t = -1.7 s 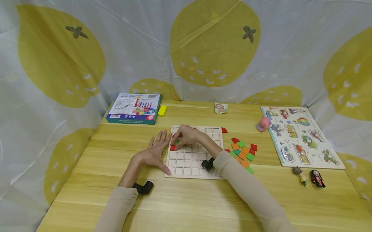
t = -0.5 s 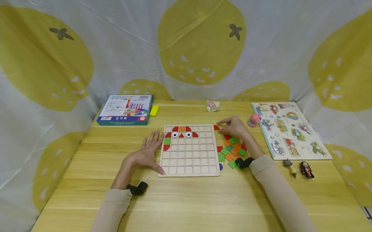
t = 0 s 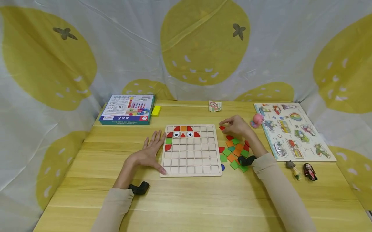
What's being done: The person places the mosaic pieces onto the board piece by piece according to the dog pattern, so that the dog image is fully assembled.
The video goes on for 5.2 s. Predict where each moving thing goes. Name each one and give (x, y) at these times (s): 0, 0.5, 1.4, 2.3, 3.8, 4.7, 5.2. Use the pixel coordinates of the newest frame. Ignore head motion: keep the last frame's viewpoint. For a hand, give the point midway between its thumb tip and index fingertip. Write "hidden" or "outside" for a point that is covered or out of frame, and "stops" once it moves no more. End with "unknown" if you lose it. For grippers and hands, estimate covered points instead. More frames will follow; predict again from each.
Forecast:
red quarter-circle tile: (222, 128) (220, 129) (176, 140) stops
red quarter-circle tile: (230, 137) (230, 137) (230, 137) (230, 137) (225, 137) (222, 137) (221, 135)
right hand: (217, 129) (214, 130) (172, 143) (219, 134) (225, 136) (218, 138) (216, 137)

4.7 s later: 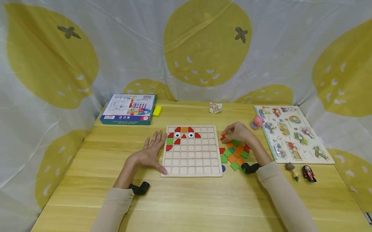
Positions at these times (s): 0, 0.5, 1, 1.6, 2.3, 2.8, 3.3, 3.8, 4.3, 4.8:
red quarter-circle tile: (223, 138) (221, 136) (176, 146) stops
orange square tile: (230, 145) (230, 145) (230, 145) (230, 145) (230, 144) (226, 140) (222, 136) (185, 147) stops
right hand: (219, 139) (217, 138) (173, 150) (173, 148) (226, 145) (221, 140) (217, 138) (181, 149) (182, 148) (235, 140)

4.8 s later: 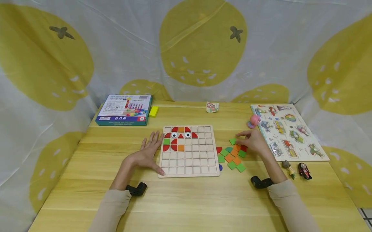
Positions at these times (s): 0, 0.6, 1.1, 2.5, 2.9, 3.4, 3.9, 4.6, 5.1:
red quarter-circle tile: (244, 143) (245, 143) (234, 136) (224, 133) (208, 136) (190, 141) stops
right hand: (232, 139) (241, 142) (232, 137) (219, 134) (203, 137) (186, 141) (185, 142) (237, 148) (238, 146)

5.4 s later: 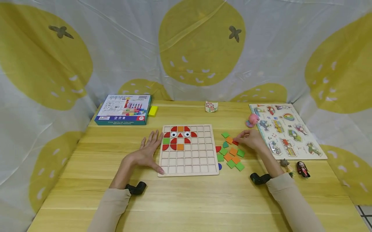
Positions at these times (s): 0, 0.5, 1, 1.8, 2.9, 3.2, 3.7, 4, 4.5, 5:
red quarter-circle tile: (235, 142) (235, 140) (235, 139) (187, 147) stops
green square tile: (226, 135) (226, 135) (226, 135) (226, 135) (222, 133) (212, 133) (195, 140) stops
right hand: (233, 140) (231, 141) (231, 141) (183, 148) (220, 135) (209, 135) (192, 141) (190, 141) (226, 139) (216, 147)

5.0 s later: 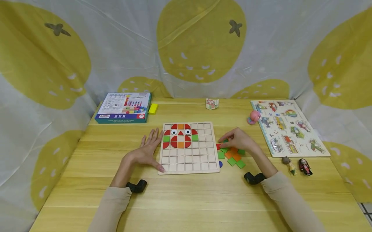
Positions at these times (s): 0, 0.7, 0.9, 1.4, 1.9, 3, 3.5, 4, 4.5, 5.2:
red quarter-circle tile: (219, 146) (220, 139) (219, 136) (194, 143) stops
green square tile: (224, 150) (224, 150) (224, 150) (224, 150) (224, 150) (224, 150) (224, 150) (223, 149) (222, 143) (205, 144)
right hand: (217, 145) (215, 141) (212, 138) (190, 145) (191, 146) (196, 141) (229, 146) (219, 149) (219, 143) (202, 145)

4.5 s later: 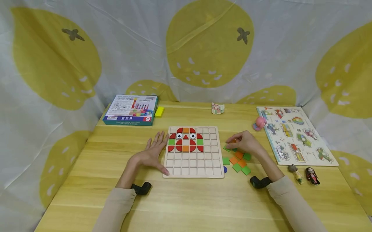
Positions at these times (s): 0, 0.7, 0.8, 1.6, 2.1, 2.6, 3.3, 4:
green square tile: (227, 148) (209, 148) (198, 150) (185, 155) stops
green square tile: (247, 157) (247, 157) (247, 157) (247, 157) (247, 157) (245, 155) (188, 163) (185, 163)
right hand: (223, 147) (207, 149) (195, 152) (185, 155) (242, 154) (242, 157) (185, 164) (181, 164)

